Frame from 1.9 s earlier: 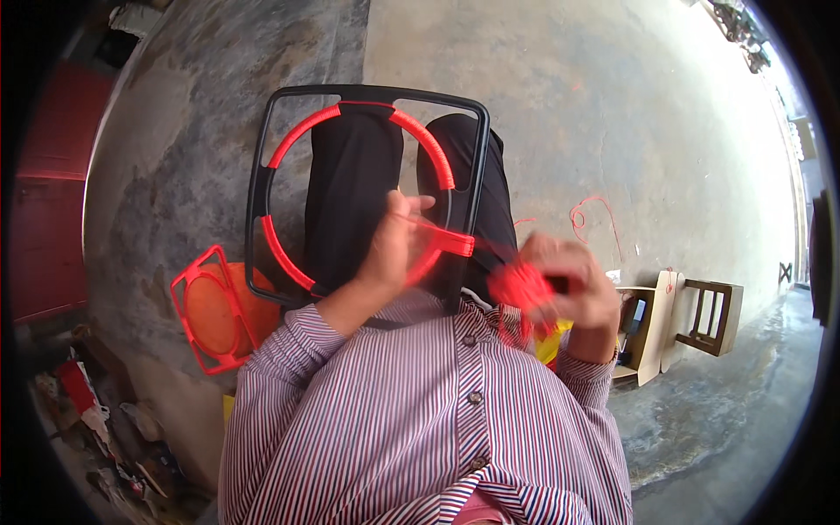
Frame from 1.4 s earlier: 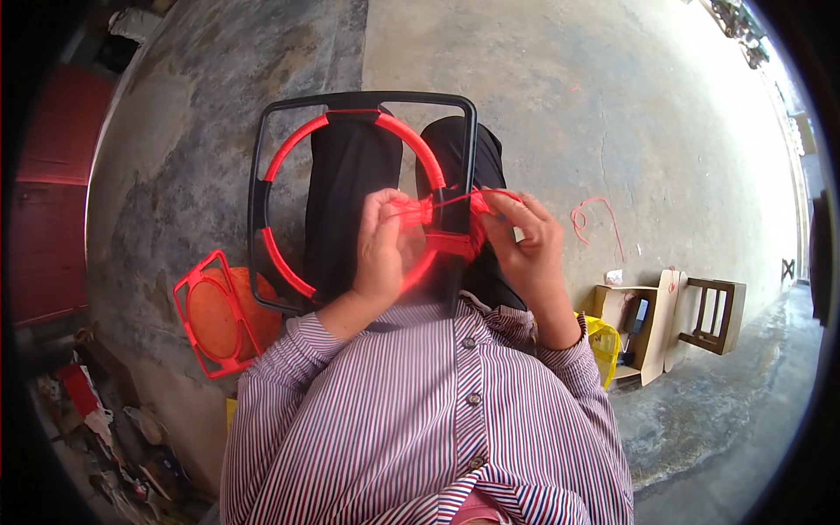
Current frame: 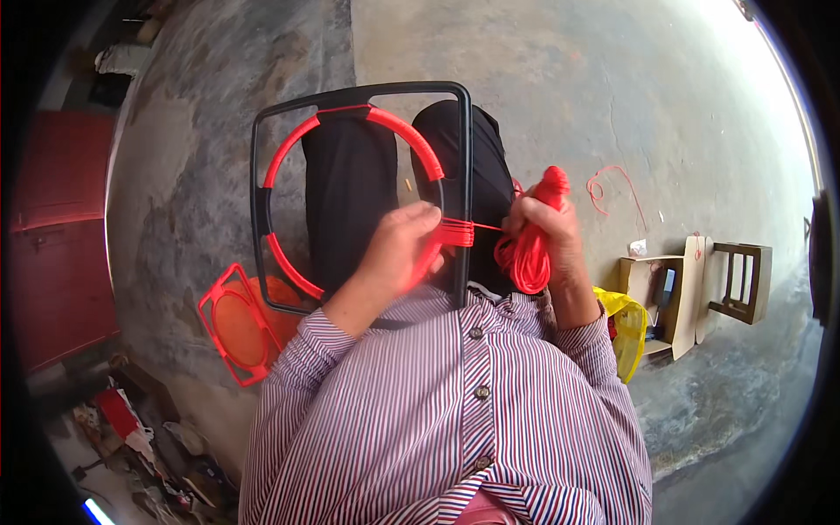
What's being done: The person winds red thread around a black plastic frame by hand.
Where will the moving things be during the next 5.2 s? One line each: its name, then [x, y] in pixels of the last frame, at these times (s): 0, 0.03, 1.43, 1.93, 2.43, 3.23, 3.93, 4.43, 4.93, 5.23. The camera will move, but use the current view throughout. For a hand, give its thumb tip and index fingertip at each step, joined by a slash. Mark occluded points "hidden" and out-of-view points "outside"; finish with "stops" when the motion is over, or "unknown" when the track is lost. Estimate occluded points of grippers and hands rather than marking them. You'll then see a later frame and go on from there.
bundle of red thread: [535, 236] [530, 237] [389, 195] [559, 228] [501, 254] [681, 232] [427, 221] [515, 233] [588, 227] [537, 234]
left hand: [432, 209]/[447, 220] [432, 212]/[444, 223] [421, 229]/[426, 200] [432, 220]/[447, 209] [439, 228]/[442, 218] [407, 197]/[441, 201] [413, 218]/[410, 203] [413, 210]/[409, 185] [421, 195]/[448, 183] [425, 216]/[448, 206]
right hand: [529, 201]/[525, 209] [521, 205]/[517, 210] [476, 234]/[478, 205] [617, 219]/[593, 189] [490, 233]/[497, 218] [703, 228]/[693, 204] [443, 226]/[438, 165] [540, 219]/[537, 213] [585, 212]/[574, 183] [513, 227]/[518, 223]

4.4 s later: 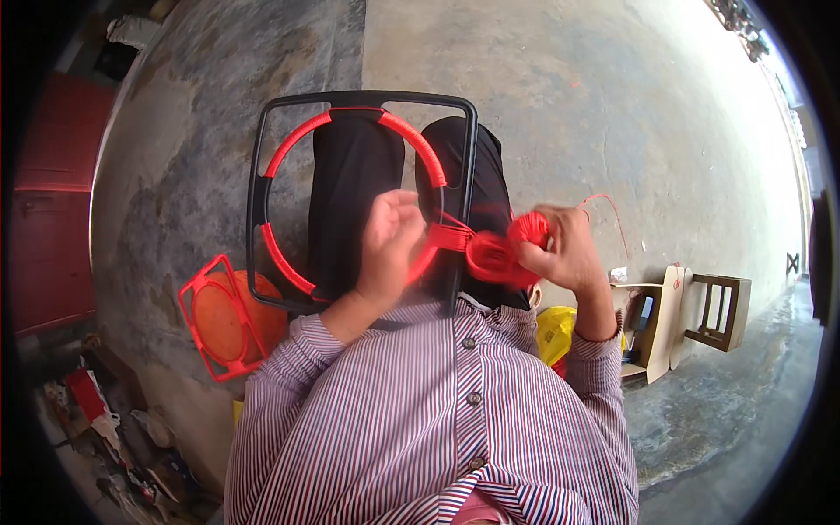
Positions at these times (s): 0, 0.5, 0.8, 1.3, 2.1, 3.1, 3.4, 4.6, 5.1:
bundle of red thread: [509, 251] [578, 251] [530, 253] [526, 274] [438, 211] [632, 267] [501, 269] [483, 272] [446, 217]
left hand: [415, 219]/[413, 194] [424, 205]/[450, 196] [425, 226]/[448, 218] [428, 225]/[452, 222] [424, 215]/[435, 188] [430, 227]/[443, 219] [437, 238]/[445, 231] [414, 203]/[448, 210] [414, 240]/[411, 198]
right hand: [535, 239]/[532, 233] [577, 236]/[568, 208] [507, 244]/[512, 241] [513, 258]/[521, 257] [469, 223]/[460, 193] [664, 260]/[655, 233] [479, 261]/[482, 245] [472, 263]/[482, 190] [446, 227]/[439, 192]

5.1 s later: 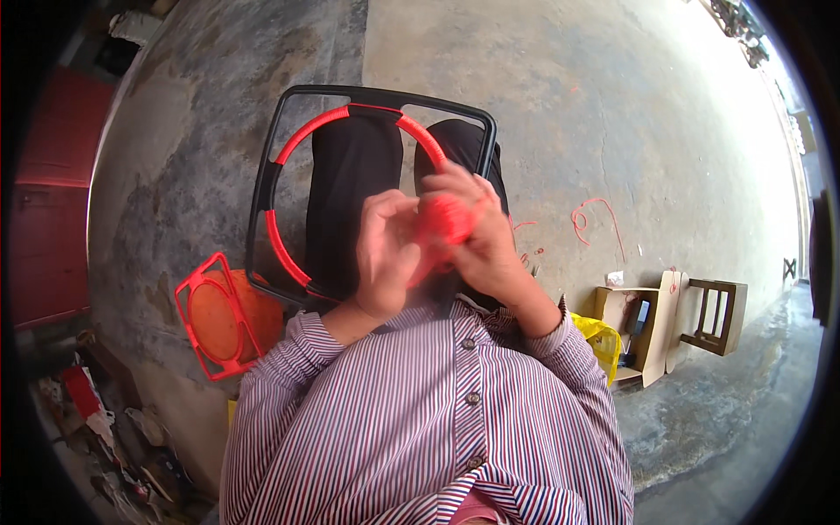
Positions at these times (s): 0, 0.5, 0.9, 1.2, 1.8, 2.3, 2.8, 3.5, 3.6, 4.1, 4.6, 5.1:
bundle of red thread: [446, 220] [628, 253] [520, 254] [576, 258] [566, 300] [541, 211] [390, 198] [653, 278] [618, 267] [528, 284] [513, 235] [419, 217]
left hand: [415, 243]/[411, 201] [415, 201]/[431, 189] [415, 210]/[450, 202] [420, 221]/[454, 210] [420, 230]/[446, 217] [409, 217]/[430, 205] [424, 239]/[433, 211] [426, 225]/[443, 210] [427, 224]/[444, 211] [440, 235]/[442, 229] [383, 191]/[435, 210] [404, 215]/[418, 205]
right hand: [446, 230]/[439, 196] [646, 238]/[632, 227] [516, 244]/[508, 207] [573, 240]/[569, 243] [566, 282]/[566, 285] [529, 213]/[537, 191] [469, 239]/[479, 217] [677, 260]/[668, 253] [623, 245]/[618, 235] [513, 277]/[518, 259] [516, 254]/[515, 227] [457, 229]/[450, 186]

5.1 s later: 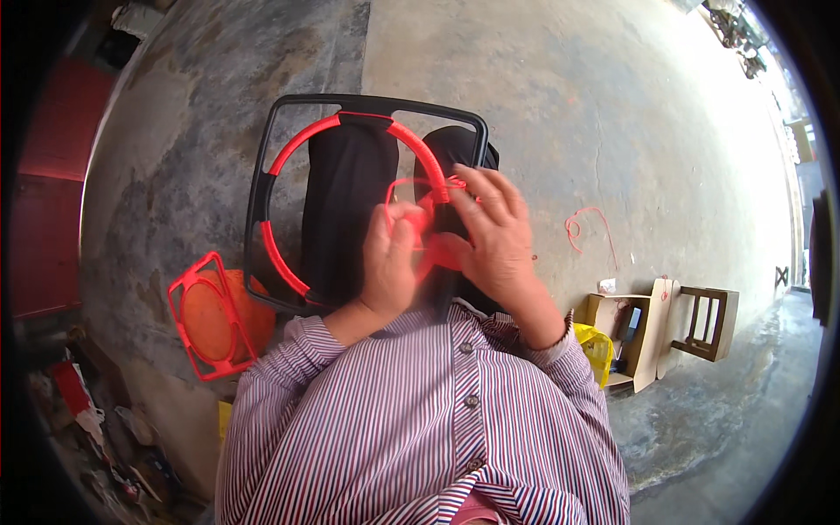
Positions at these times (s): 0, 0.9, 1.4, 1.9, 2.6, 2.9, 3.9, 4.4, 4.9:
bundle of red thread: [420, 220] [513, 268] [513, 279] [602, 284] [396, 195] [488, 218] [548, 272] [541, 275] [525, 244]
left hand: [406, 218]/[419, 209] [421, 228]/[449, 215] [423, 231]/[447, 220] [413, 225]/[438, 218] [420, 241]/[428, 213] [425, 235]/[435, 218] [436, 236]/[438, 231] [462, 246]/[433, 206] [409, 209]/[414, 215]
right hand: [457, 234]/[452, 192] [491, 252]/[495, 248] [498, 258]/[507, 256] [618, 261]/[617, 257] [464, 241]/[477, 219] [512, 243]/[516, 221] [532, 263]/[536, 248] [561, 298]/[534, 272] [526, 260]/[520, 231]

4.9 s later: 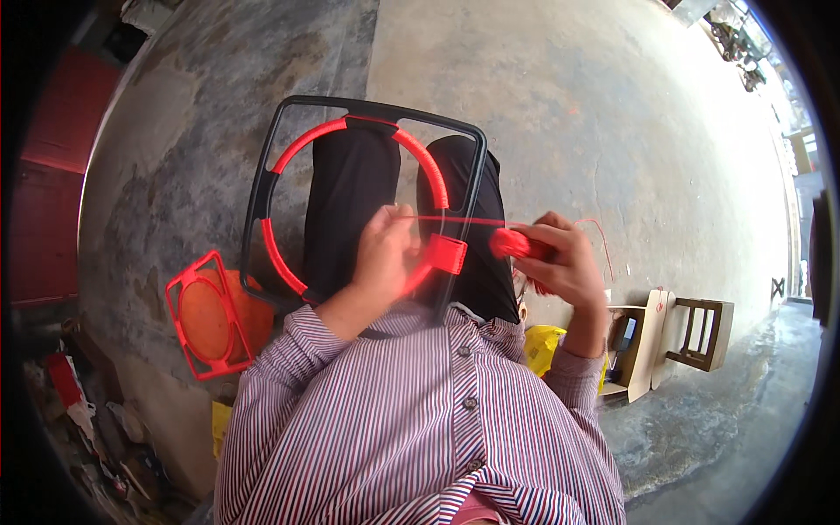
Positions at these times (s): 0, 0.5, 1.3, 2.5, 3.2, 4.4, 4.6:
bundle of red thread: [522, 251] [469, 237] [588, 268] [553, 274] hidden [556, 285] [551, 285]
left hand: [411, 215]/[415, 221] [417, 212]/[415, 218] [430, 217]/[449, 206] [420, 228]/[436, 202] [476, 288]/[503, 261] [464, 292]/[504, 277] [464, 296]/[506, 278]
right hand: [523, 266]/[518, 238] [488, 236]/[493, 197] [604, 240]/[598, 231] [563, 249]/[541, 231] unknown

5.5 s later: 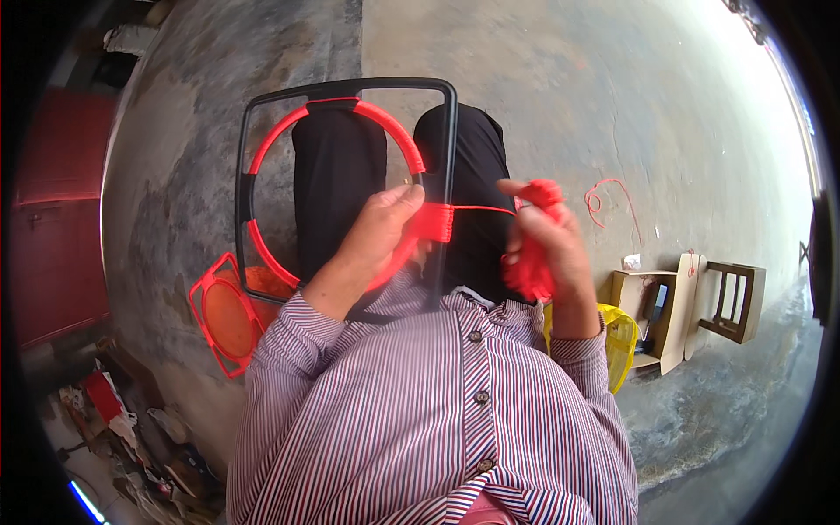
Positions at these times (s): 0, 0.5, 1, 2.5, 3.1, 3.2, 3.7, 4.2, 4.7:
black plastic frame with red-wrapped ring: [341, 198] [354, 209] [352, 205] [355, 199] [352, 200] [355, 200] [371, 194] [344, 207] [352, 206]
bundle of red thread: [535, 241] [510, 263] [422, 207] [466, 201] [495, 194] [499, 193] [581, 211] [582, 227] [514, 262]
left hand: [417, 183]/[430, 200] [424, 209]/[426, 221] [397, 214]/[409, 179] [411, 206]/[420, 210] [369, 213]/[397, 231] [375, 200]/[390, 216] [452, 227]/[463, 208] [429, 231]/[436, 217] [431, 225]/[437, 215]
right hand: [530, 209]/[510, 195] [484, 241]/[493, 245] [442, 217]/[428, 189] [451, 222]/[463, 182] [455, 259]/[425, 216] [455, 264]/[426, 222] [663, 220]/[624, 204] [584, 201]/[572, 200] [513, 242]/[510, 231]

